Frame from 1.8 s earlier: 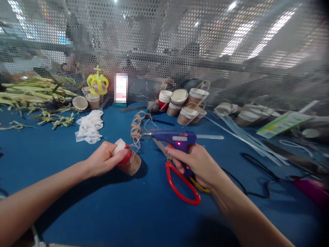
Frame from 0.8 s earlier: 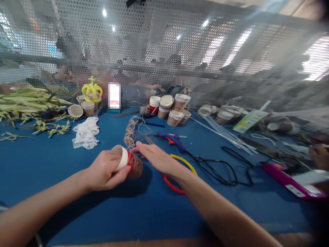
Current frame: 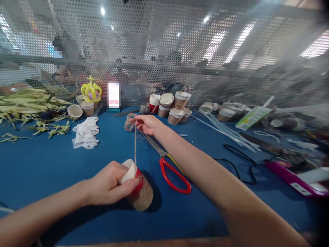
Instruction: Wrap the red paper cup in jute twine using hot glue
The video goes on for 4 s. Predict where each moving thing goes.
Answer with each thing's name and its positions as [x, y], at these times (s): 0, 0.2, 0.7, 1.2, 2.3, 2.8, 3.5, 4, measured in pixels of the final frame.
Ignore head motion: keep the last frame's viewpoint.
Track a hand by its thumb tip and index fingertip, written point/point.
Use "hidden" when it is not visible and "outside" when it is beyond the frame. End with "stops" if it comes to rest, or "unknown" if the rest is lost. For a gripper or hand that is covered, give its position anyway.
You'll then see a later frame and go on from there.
red paper cup partly wrapped in twine: [138, 187] [139, 190] [135, 179] [135, 178] [135, 175] stops
jute twine: [131, 124] [130, 122] [130, 130] stops
left hand: [136, 180]/[120, 192] [139, 180]/[121, 190] [134, 166]/[122, 181] [134, 171]/[119, 183] [135, 163]/[134, 174] [137, 165]/[134, 175] [136, 166]/[134, 177] [133, 169]/[131, 181]
right hand: [133, 114]/[130, 115] [131, 104]/[130, 105] [133, 137]/[138, 158] [131, 150]/[129, 153] [143, 144]/[146, 148] [143, 145]/[146, 148] [140, 146]/[144, 150] [138, 149]/[143, 154]

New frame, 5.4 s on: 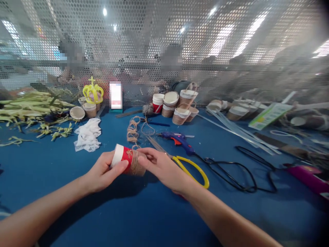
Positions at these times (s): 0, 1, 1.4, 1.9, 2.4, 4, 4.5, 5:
red paper cup partly wrapped in twine: [130, 161] [129, 156] [128, 161] [134, 181] [128, 167] [126, 163] stops
blue hot glue gun: [178, 139] [178, 139] [178, 139] [178, 139] [178, 138] [165, 179] [167, 175] [165, 179]
left hand: [127, 161]/[127, 170] [129, 162]/[133, 157] [130, 155]/[131, 157] [135, 166]/[130, 178] [128, 152]/[131, 163] stops
right hand: [139, 155]/[135, 151] [133, 167]/[136, 149] [132, 172]/[133, 152] [138, 150]/[131, 148] [177, 138]/[178, 137] [157, 185]/[158, 187] [160, 179]/[159, 185] [158, 184]/[159, 189]

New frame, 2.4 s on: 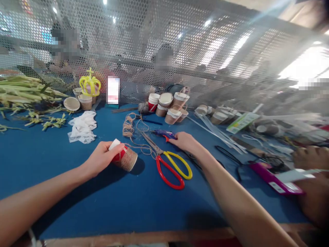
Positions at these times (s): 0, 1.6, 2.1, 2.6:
blue hot glue gun: [169, 135] [158, 169] [159, 166] [157, 169]
right hand: [168, 135]/[169, 134] [151, 173]/[151, 175] [153, 169]/[152, 173] [151, 173]/[152, 177]

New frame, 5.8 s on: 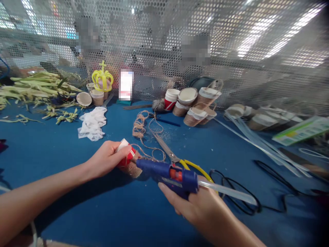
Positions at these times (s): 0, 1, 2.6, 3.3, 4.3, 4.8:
red paper cup partly wrapped in twine: [130, 160] [130, 161] hidden [131, 160] [140, 173] [136, 176]
blue hot glue gun: [172, 177] [175, 172] [177, 166] [201, 134] [196, 145] [196, 145]
right hand: [162, 181]/[161, 187] [164, 182]/[165, 185] [164, 176]/[170, 187] [193, 136]/[193, 138] [164, 134]/[136, 139] [162, 144]/[146, 141]

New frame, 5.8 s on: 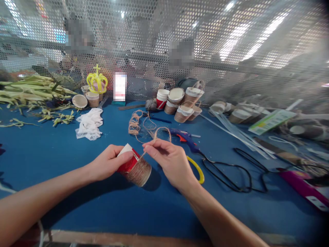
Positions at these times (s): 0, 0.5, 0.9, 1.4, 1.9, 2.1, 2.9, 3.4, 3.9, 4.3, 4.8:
red paper cup partly wrapped in twine: [135, 167] [136, 168] [135, 169] [135, 170] [135, 170] [135, 172] [130, 152] [132, 154] [129, 152] stops
left hand: [135, 154]/[131, 166] [135, 156]/[131, 169] [132, 158]/[123, 172] [131, 161]/[119, 175] [131, 161]/[120, 179] [131, 162]/[121, 179] [128, 137]/[134, 145] [129, 140]/[134, 147] [129, 137]/[134, 146] [132, 155]/[135, 152] [132, 158]/[135, 154]
right hand: [146, 147]/[144, 148] [145, 148]/[142, 149] [142, 150]/[140, 151] [141, 152]/[139, 154] [139, 153]/[138, 156] [138, 155]/[137, 156] [133, 161]/[139, 138] [133, 161]/[139, 141] [134, 164]/[139, 145] [134, 162]/[139, 144] [132, 164]/[137, 146]

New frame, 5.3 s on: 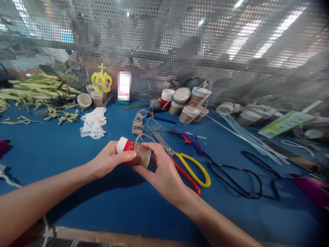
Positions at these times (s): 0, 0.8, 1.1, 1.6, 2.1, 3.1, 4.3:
red paper cup partly wrapped in twine: [134, 153] [136, 147] [138, 147] [139, 148] [138, 149] [138, 153] [147, 172]
jute twine: [138, 123] [138, 123] [138, 123] [138, 123] [138, 123] [138, 123] [143, 117]
left hand: [136, 153]/[139, 155] [117, 127]/[113, 138] [126, 132]/[125, 133] [125, 132]/[121, 135] [125, 130]/[124, 134] [136, 144]/[141, 152] [153, 148]/[144, 162]
right hand: [135, 165]/[141, 146] [141, 158]/[145, 140] [143, 158]/[146, 139] [144, 160]/[147, 141] [143, 160]/[145, 141] [141, 165]/[142, 145] [123, 127]/[130, 134]

